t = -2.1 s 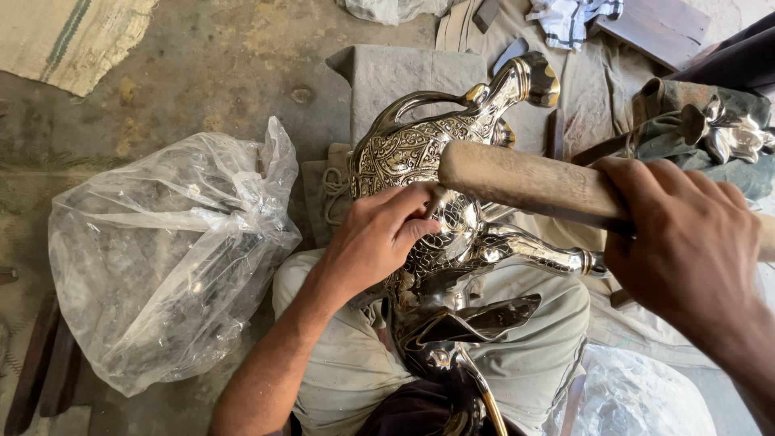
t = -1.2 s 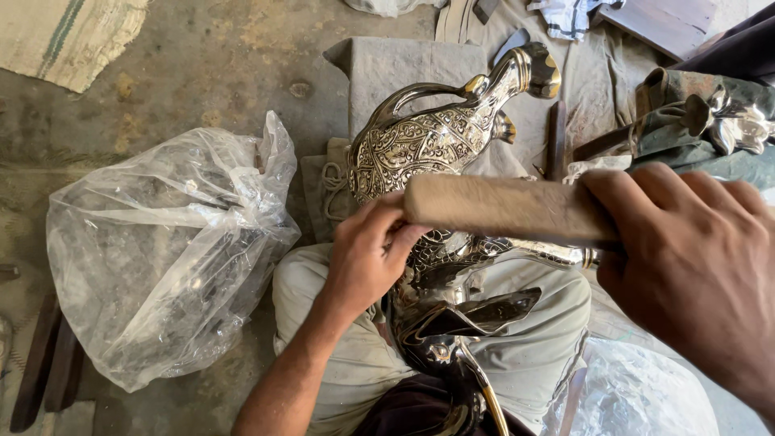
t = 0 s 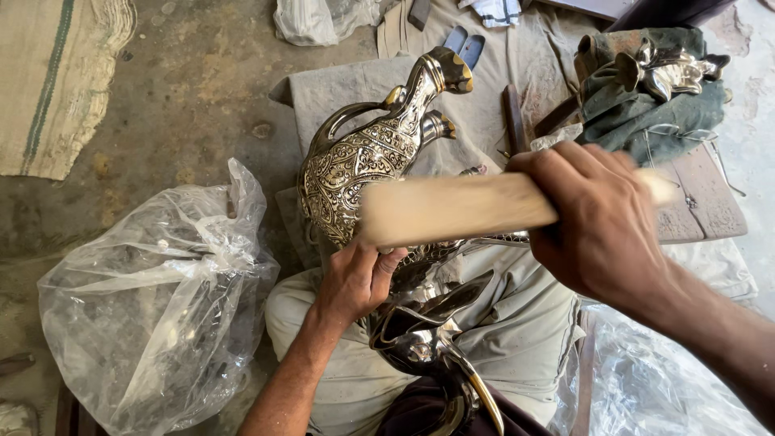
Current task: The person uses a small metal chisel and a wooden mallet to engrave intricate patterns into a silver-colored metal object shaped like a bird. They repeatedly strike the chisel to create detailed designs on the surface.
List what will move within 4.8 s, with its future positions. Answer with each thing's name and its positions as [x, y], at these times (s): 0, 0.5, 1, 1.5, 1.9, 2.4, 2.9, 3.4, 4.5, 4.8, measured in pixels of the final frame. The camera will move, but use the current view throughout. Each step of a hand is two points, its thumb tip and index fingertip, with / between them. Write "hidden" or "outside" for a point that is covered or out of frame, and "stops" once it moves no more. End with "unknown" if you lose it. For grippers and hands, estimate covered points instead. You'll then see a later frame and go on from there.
flat wooden mallet stick: [509, 203] [522, 178] [522, 177] [524, 206] [529, 205] [521, 173] [509, 199] [537, 162] [520, 188] [527, 215]
small metal chisel: [383, 245] [385, 248] [387, 248] [389, 249] [391, 250] [392, 251] [390, 255] [387, 255] [390, 260] [377, 262]
left hand: [398, 253]/[391, 227] [399, 252]/[393, 233] [402, 251]/[396, 228] [402, 256]/[399, 228] [402, 260]/[405, 241] [400, 259]/[399, 235] stops
right hand: [522, 196]/[515, 172] [509, 208]/[516, 180] [507, 211]/[502, 181] [515, 200]/[522, 183] [519, 194]/[516, 182] [505, 205]/[518, 170] [519, 205]/[503, 171] [500, 208]/[504, 176] [503, 215]/[499, 154] [531, 209]/[496, 171]

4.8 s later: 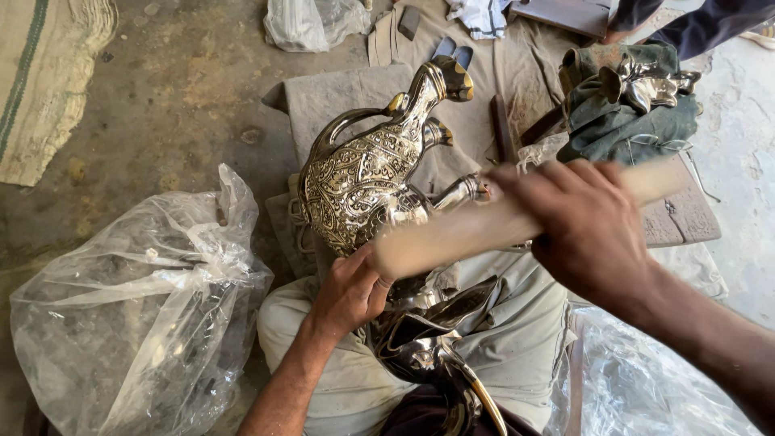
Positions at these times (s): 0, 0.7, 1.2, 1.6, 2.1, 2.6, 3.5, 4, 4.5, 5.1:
flat wooden mallet stick: [527, 218] [531, 218] [418, 266] [429, 271] [389, 294] [410, 273] [518, 219] [562, 295] [605, 285] [486, 196]
small metal chisel: [377, 267] [346, 272] hidden hidden hidden hidden [286, 296] [293, 326] [355, 250] [372, 249]
left hand: [396, 268]/[397, 241] [366, 274]/[351, 259] [387, 289]/[385, 271] [394, 299]/[390, 270] [391, 284]/[392, 274] [392, 283]/[393, 274] [294, 291]/[283, 281] [301, 324]/[293, 312] [376, 260]/[360, 238] [386, 261]/[373, 233]
right hand: [530, 213]/[497, 175] [545, 239]/[576, 209] [474, 271]/[453, 213] [457, 252]/[437, 224] [433, 282]/[425, 226] [466, 242]/[446, 229] [526, 246]/[536, 219] [528, 324]/[534, 326] [550, 310]/[574, 306] [517, 208]/[507, 155]

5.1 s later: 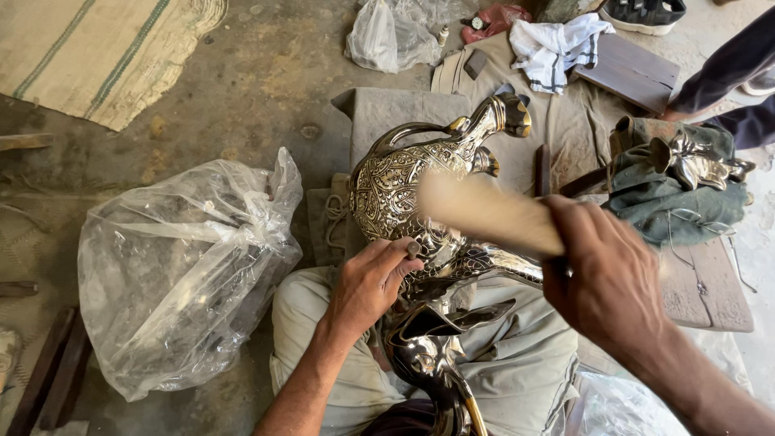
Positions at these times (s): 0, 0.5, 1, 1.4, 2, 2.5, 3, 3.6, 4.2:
flat wooden mallet stick: [527, 226] [552, 246] [566, 222] [553, 245] [554, 244] [560, 242] [545, 261] [556, 237] [551, 237]
right hand: [552, 244]/[553, 195] [570, 253]/[552, 213] [544, 247]/[568, 209] [558, 240]/[545, 216] [558, 249]/[547, 220] [563, 236]/[555, 218] [559, 261]/[561, 229] [549, 256]/[561, 218] [558, 244]/[553, 212]

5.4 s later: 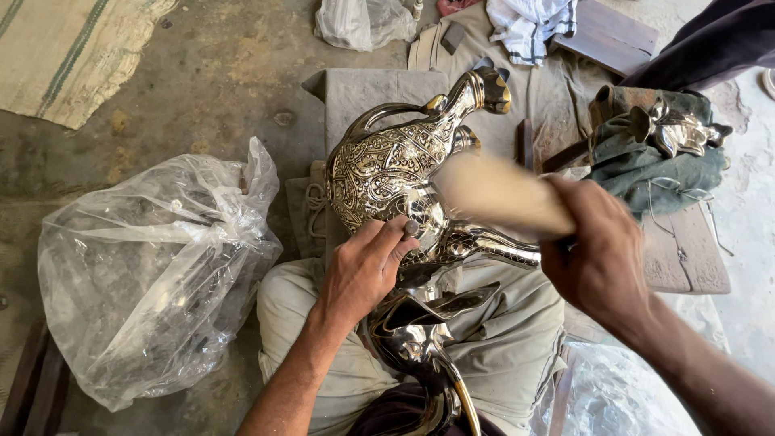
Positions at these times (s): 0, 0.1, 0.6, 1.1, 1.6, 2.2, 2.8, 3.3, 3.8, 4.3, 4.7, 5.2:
flat wooden mallet stick: [533, 206] [550, 217] [587, 183] [584, 180] [578, 236] [637, 341] outside [680, 406] [704, 379] [635, 315] [545, 298] [597, 298]
small metal chisel: [411, 229] [407, 233] [414, 227] [418, 226] [387, 312] [358, 388] [527, 409] outside [347, 329] [410, 293] hidden hidden
engraved silver elephant statue: [418, 224] [418, 224] [418, 224] [418, 224] [418, 224] [413, 229] [455, 277] [429, 295] [443, 308] stops
left hand: [417, 246]/[408, 224] [416, 246]/[408, 224] [418, 244]/[412, 219] [417, 247]/[415, 220] [416, 248]/[418, 221] [368, 393]/[368, 374] outside/[537, 431] outside [375, 344]/[367, 312] [434, 305]/[423, 281] [435, 306]/[432, 286] [435, 302]/[426, 279]
right hand: [550, 215]/[547, 172] [561, 220]/[543, 186] [537, 230]/[556, 192] [547, 227]/[570, 188] [578, 226]/[562, 205] unknown

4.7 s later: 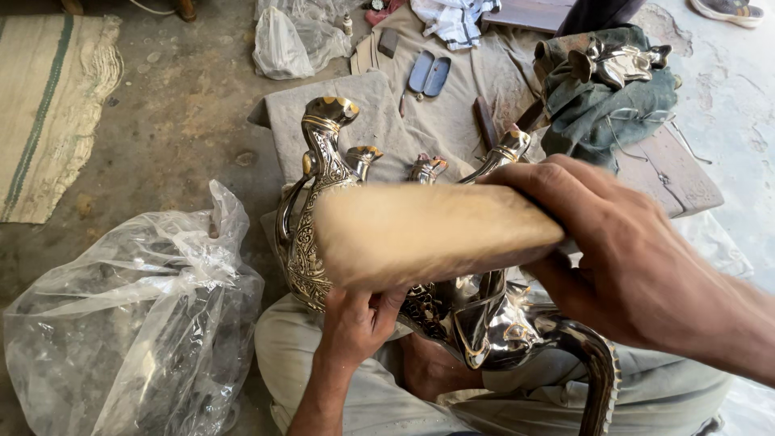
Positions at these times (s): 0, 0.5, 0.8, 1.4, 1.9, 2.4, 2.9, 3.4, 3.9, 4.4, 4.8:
flat wooden mallet stick: [484, 228] [536, 218] [545, 203] [533, 192] [530, 189] [533, 192] [495, 212] [541, 207] [540, 195] [503, 184] [494, 173]
right hand: [532, 243]/[503, 176] [532, 226]/[503, 188] [531, 212]/[501, 189] [508, 204]/[491, 177] [513, 200]/[492, 174] [511, 195]/[491, 169] [499, 204]/[487, 182] [525, 210]/[505, 183] [563, 202]/[543, 156] [517, 190]/[502, 165] [505, 190]/[500, 174]

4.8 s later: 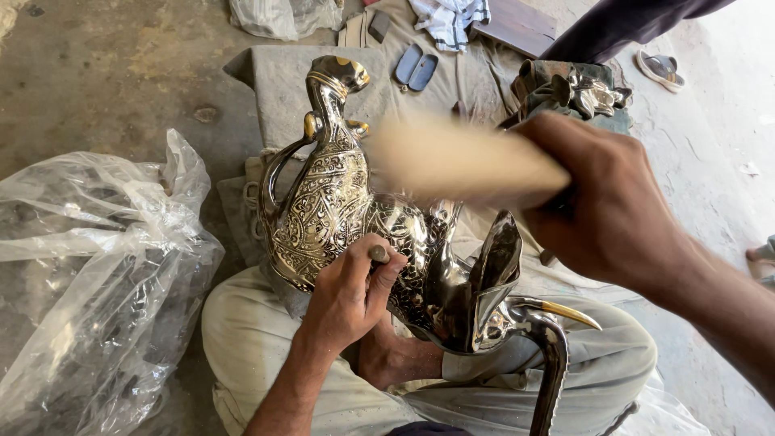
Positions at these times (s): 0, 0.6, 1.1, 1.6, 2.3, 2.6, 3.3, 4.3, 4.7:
flat wooden mallet stick: [509, 167] [525, 154] [507, 186] [503, 162] [502, 168] [503, 160] [510, 189] [510, 184] [547, 206]
small metal chisel: [379, 256] [379, 254] [379, 255] [377, 250] [375, 253] [372, 254] hidden [372, 255] [319, 299]
right hand: [516, 185]/[516, 169] [531, 187]/[516, 164] [500, 183]/[501, 166] [520, 178]/[514, 159] [518, 182]/[505, 149] [528, 188]/[515, 163] [533, 181]/[528, 160] [534, 199]/[528, 174] [534, 209]/[531, 174]

